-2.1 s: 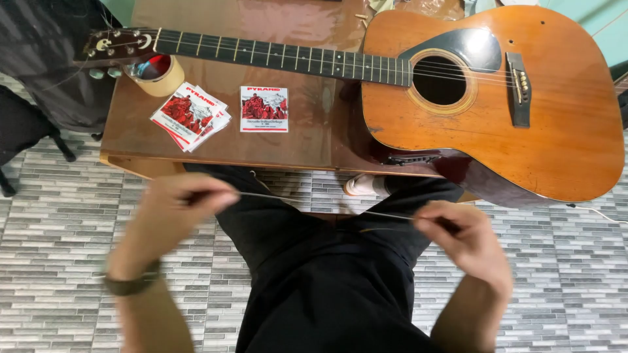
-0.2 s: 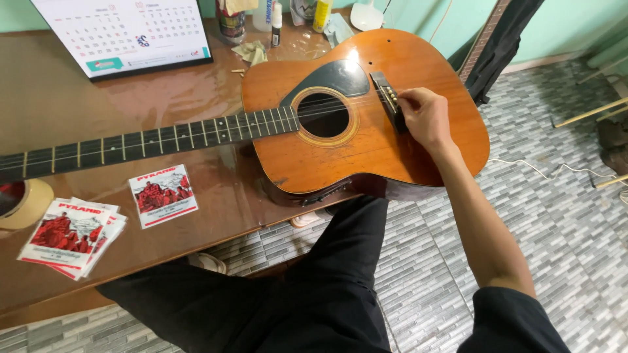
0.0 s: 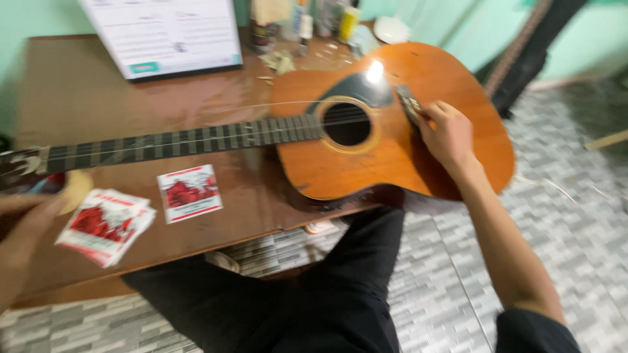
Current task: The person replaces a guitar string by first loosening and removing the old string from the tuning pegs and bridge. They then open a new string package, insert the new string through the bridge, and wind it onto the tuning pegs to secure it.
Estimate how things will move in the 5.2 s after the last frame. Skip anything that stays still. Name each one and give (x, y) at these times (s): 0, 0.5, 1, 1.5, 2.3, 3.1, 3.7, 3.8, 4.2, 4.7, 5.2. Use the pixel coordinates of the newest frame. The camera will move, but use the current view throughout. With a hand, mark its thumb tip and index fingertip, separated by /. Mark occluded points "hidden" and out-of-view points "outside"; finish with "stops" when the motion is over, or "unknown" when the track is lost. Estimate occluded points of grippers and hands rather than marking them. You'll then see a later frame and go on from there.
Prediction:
thin metal guitar string: (240, 108) (207, 156) (185, 149) (204, 148) (226, 141) (225, 142) (224, 148) (222, 148) (220, 145) (244, 147) (170, 154)
small bridge pin: hidden hidden hidden (339, 37) (423, 113) (422, 116) (424, 121) (424, 123) (422, 119) hidden hidden
left hand: (59, 198)/(64, 198) (90, 178)/(93, 181) (89, 169)/(92, 172) (89, 165)/(92, 166) (83, 160)/(80, 163) (79, 161)/(71, 168) (81, 162)/(74, 171) (83, 163)/(76, 171) (82, 161)/(76, 175) (22, 166)/(12, 168) outside/(1, 196)
right hand: (420, 115)/(421, 113) (426, 113)/(414, 91) (265, 75)/(270, 73) (343, 44)/(335, 48) (422, 114)/(424, 114) (421, 115)/(424, 120) (426, 122)/(429, 126) (426, 124)/(427, 127) (420, 122)/(429, 126) (322, 133)/(315, 99) (57, 172)/(48, 166)

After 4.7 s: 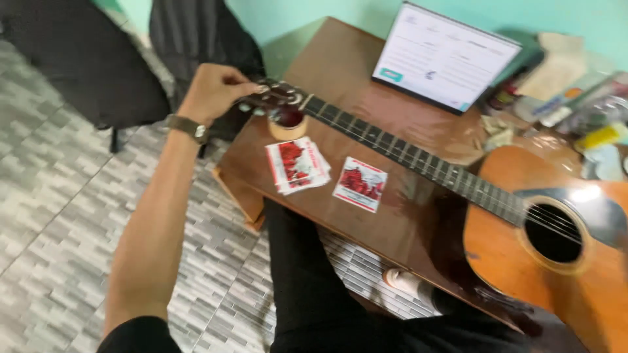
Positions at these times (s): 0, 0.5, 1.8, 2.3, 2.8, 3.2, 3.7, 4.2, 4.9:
thin metal guitar string: (412, 160) (372, 135) (356, 121) (362, 122) (366, 125) (367, 121) (320, 117) (309, 109) (366, 128)
silver guitar tuning peg: (258, 111) hidden (221, 102) (223, 103) (226, 105) (227, 105) (225, 106) (226, 105) hidden
left hand: (264, 88)/(256, 86) (252, 105)/(254, 102) (220, 101)/(220, 100) (225, 101)/(222, 101) (225, 104)/(234, 112) (226, 106)/(234, 114) (221, 104)/(231, 114) (225, 106)/(228, 113) (221, 97)/(222, 98)
right hand: (531, 193)/(539, 159) (288, 105)/(284, 97) (249, 89)/(247, 89) (251, 89)/(248, 89) (251, 90)/(249, 91) (248, 78)/(247, 79) (259, 75)/(256, 77) (257, 77)/(256, 79) (245, 89)/(245, 90)

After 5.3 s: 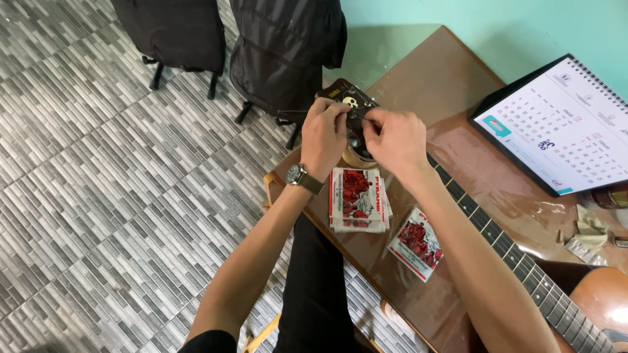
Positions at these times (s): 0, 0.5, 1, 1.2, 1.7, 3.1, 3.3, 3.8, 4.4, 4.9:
thin metal guitar string: (491, 235) (490, 237) (499, 235) (495, 235) (493, 236) (495, 239) (498, 240) (492, 239) (491, 245) (472, 233)
left hand: (342, 113)/(348, 108) (344, 113)/(350, 107) (341, 108)/(344, 105) (341, 112)/(345, 105) (343, 116)/(346, 110) (303, 113)/(298, 111) (305, 125)/(305, 121) (305, 116)/(309, 113) (312, 123)/(313, 129) (323, 134)/(324, 126)
right hand: (366, 124)/(364, 121) (367, 125)/(364, 121) (364, 119)/(354, 117) (366, 119)/(359, 113) (362, 117)/(356, 113) (388, 156)/(381, 149) (399, 151)/(390, 146) (407, 166)/(399, 158) (327, 144)/(323, 142) (326, 147)/(322, 148)

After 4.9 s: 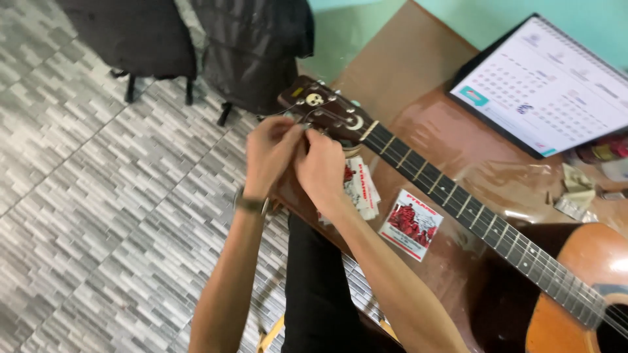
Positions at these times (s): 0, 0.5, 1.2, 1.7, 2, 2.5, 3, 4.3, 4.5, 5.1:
thin metal guitar string: (456, 209) (461, 212) (461, 212) (458, 207) (459, 207) (454, 204) (455, 209) (474, 221) (489, 224) (406, 158)
left hand: (297, 128)/(297, 120) (303, 108)/(303, 108) (296, 107)/(299, 109) (297, 127)/(300, 129) (304, 152)/(302, 147) (302, 125)/(303, 125) (306, 132)/(305, 128) (303, 123)/(299, 125) (304, 126)/(301, 125) (304, 128)/(296, 120)
right hand: (301, 141)/(298, 142) (371, 150)/(375, 142) (380, 141)/(374, 139) (354, 159)/(348, 152) (297, 134)/(298, 141) (315, 140)/(310, 144) (318, 141)/(313, 143) (389, 166)/(383, 151) (406, 182)/(396, 167) (410, 187)/(391, 163)

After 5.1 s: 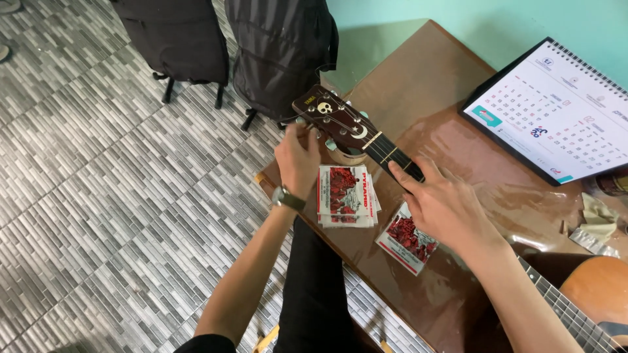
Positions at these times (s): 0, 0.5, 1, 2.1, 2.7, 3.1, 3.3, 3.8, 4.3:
left hand: (316, 134)/(309, 126) (316, 138)/(315, 132) (312, 131)/(319, 143) (310, 132)/(319, 144) (318, 134)/(314, 138) (319, 137)/(315, 139) (310, 132)/(317, 143) (310, 135)/(312, 131) (314, 140)/(313, 134)

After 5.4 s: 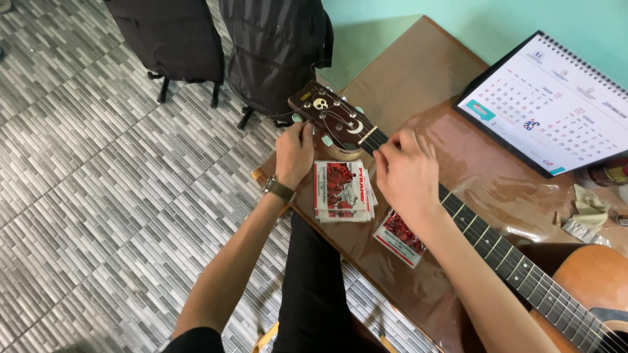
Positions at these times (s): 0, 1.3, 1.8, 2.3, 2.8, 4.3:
thin metal guitar string: (461, 221) (384, 150) (390, 152) (390, 149) stops
left hand: (310, 126)/(314, 133) (316, 140)/(309, 127) (312, 137)/(308, 131) (313, 132)/(307, 138) (308, 128)/(312, 137) (313, 133)/(308, 130)
right hand: (378, 155)/(383, 155) (395, 183)/(372, 151) stops

